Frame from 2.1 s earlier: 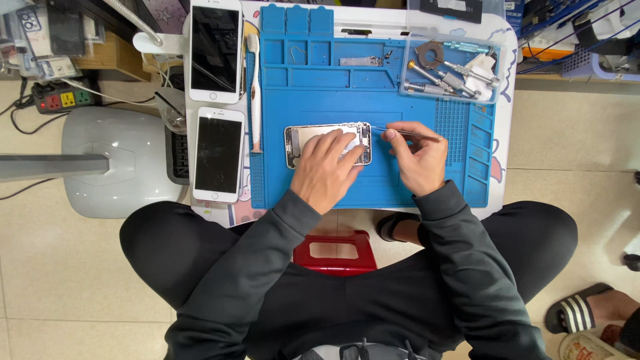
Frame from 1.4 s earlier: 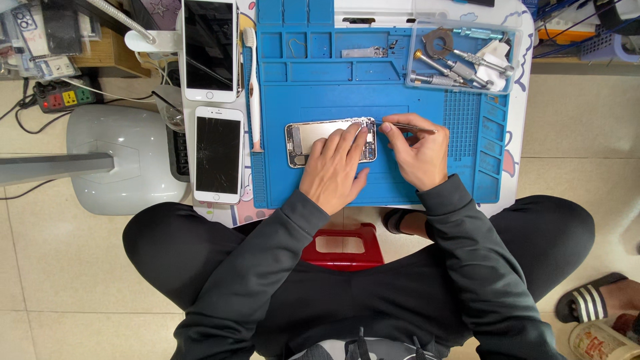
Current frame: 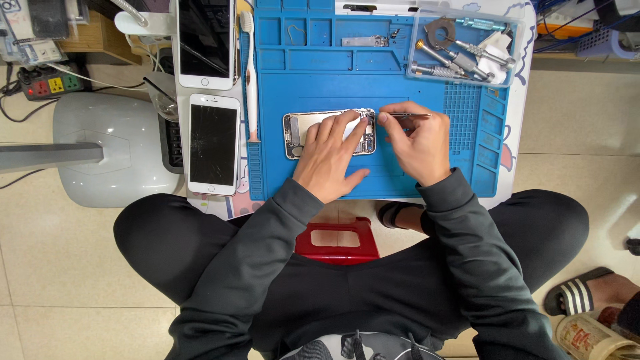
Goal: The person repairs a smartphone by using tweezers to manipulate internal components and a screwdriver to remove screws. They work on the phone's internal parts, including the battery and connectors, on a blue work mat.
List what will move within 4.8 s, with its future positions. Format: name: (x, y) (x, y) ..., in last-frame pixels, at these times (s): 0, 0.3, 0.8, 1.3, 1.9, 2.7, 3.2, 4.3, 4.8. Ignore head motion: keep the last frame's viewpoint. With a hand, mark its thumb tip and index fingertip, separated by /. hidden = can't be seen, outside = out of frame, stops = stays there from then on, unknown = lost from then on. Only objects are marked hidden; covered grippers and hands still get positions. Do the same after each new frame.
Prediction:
curved metal tweezers: (401, 116) (402, 110) (399, 102) (393, 101) (390, 103) (395, 105) (389, 107) (385, 111) (416, 100)
right hand: (385, 115)/(381, 115) (383, 109)/(381, 110) (385, 106)/(381, 107) (381, 105)/(377, 106) (379, 107)/(376, 109) (381, 108)/(378, 109) (377, 111)/(376, 111) (377, 112)/(376, 111) (396, 106)/(393, 107)

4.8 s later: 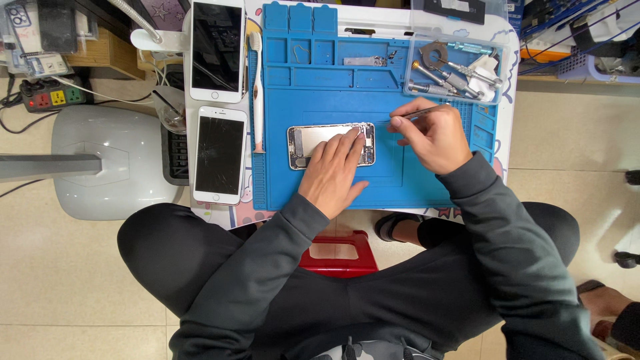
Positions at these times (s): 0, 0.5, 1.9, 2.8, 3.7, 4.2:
curved metal tweezers: (413, 115) (392, 141) (394, 141) (414, 117) (408, 114) (407, 113)
left hand: (366, 182)/(364, 138) (350, 169)/(345, 125) (354, 172)/(343, 130) (366, 170)/(367, 143) (370, 171)/(370, 144) (371, 172)/(370, 145)
right hand: (394, 120)/(392, 121) (374, 137)/(376, 134) (375, 136)/(374, 135) (396, 122)/(392, 126) (389, 122)/(384, 124) (387, 123)/(383, 125)

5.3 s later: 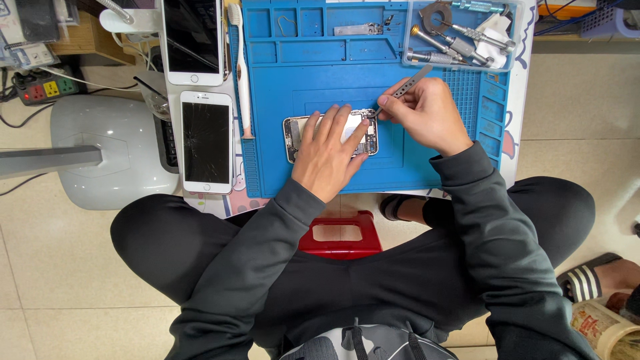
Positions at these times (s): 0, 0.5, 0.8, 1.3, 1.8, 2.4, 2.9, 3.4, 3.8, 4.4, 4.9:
curved metal tweezers: (402, 90) (404, 89) (404, 89) (404, 90) (407, 89) (410, 89) (424, 86) (454, 144) (452, 133) stops
gray-handled precision screwdriver: (464, 47) (464, 47) (464, 47) (464, 47) (464, 47) (464, 47) (464, 47) (464, 47) (464, 47) (464, 45) (491, 43)
right hand: (383, 101)/(380, 102) (385, 99)/(381, 101) (385, 98)/(381, 102) (384, 99)/(380, 102) (384, 100)/(381, 103) (384, 100)/(380, 103) (395, 90)/(391, 89) (458, 142)/(451, 122) (489, 47)/(487, 45) (475, 51)/(478, 48) (499, 43)/(505, 48)

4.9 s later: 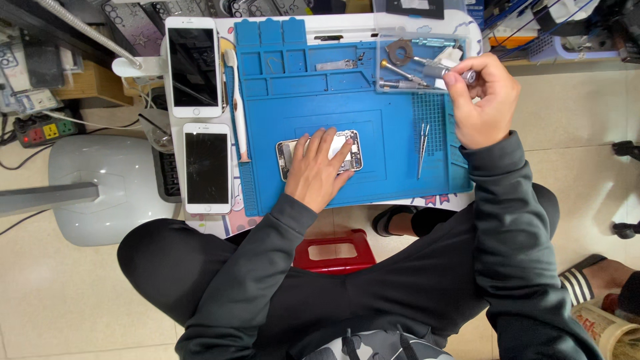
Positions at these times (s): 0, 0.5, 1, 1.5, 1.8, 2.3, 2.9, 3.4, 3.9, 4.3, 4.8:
gray-handled precision screwdriver: (442, 71) (390, 123) (380, 128) (367, 123) (365, 125) (362, 126) (360, 127) (350, 127) stops
right hand: (449, 70)/(454, 74) (382, 132)/(381, 123) (368, 132)/(370, 130) (358, 126)/(359, 122) (357, 128)/(357, 123) (354, 129)/(355, 124) (349, 129)/(352, 129) (342, 123)/(357, 120) (351, 117)/(341, 115) (349, 115)/(342, 116) (344, 121)/(340, 115)

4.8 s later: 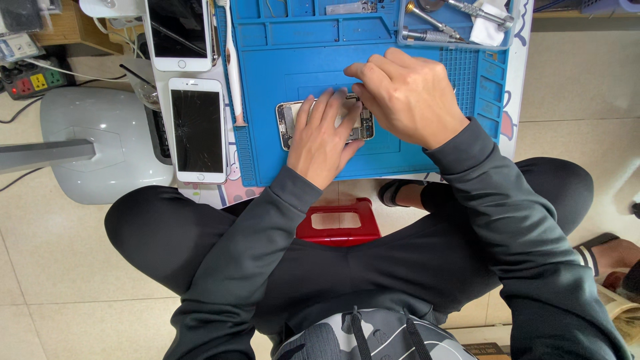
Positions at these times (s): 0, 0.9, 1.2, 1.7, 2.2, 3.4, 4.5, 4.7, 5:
opened smartphone housing: (325, 120) (325, 121) (325, 120) (324, 120) (326, 119) (343, 125) (352, 77) stops
curved metal tweezers: (447, 111) (447, 111) (447, 111) (447, 111) (447, 111) (447, 111) (447, 81) (445, 71) (450, 69)
gray-handled precision screwdriver: (360, 88) (368, 92) (367, 91) (493, 11) (484, 6) (468, 24) stops
left hand: (363, 139)/(358, 104) (362, 143)/(359, 105) (362, 141)/(359, 106) (362, 139)/(358, 105) (362, 139)/(357, 110) (320, 129)/(323, 95) (335, 89)/(332, 87) (335, 91)/(329, 86) (336, 91)/(332, 94)
right hand: (358, 80)/(353, 72) (368, 81)/(375, 87) (367, 77)/(372, 84) (509, 7)/(507, 10) (499, 11)/(495, 1) (380, 120)/(374, 115) (444, 91)/(453, 90) (441, 73)/(444, 63) (449, 72)/(448, 64)

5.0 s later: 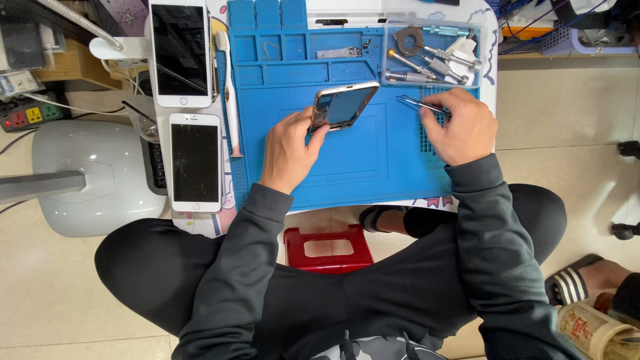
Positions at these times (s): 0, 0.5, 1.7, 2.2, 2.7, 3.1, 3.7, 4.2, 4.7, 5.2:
opened smartphone housing: (341, 108) (342, 109) (340, 112) (337, 109) (336, 106) (331, 97) (327, 91) (335, 105) stops
curved metal tweezers: (427, 106) (422, 113) (440, 106) (444, 119) (441, 89) (459, 91) (432, 98) (433, 99) (434, 97) (426, 103)
left hand: (326, 125)/(322, 127) (327, 126)/(321, 132) (323, 127)/(319, 129) (324, 127)/(320, 129) (323, 126)/(321, 123) (325, 125)/(322, 126) (331, 131)/(318, 106) (327, 127)/(320, 109) stops
right hand: (427, 108)/(425, 100) (423, 112)/(418, 106) (434, 105)/(433, 98) (431, 116)/(424, 101) (435, 96)/(446, 100) (439, 94)/(439, 92) (419, 96)/(418, 98) (420, 95)/(420, 99) (419, 94)/(419, 98) (411, 102)/(409, 105)

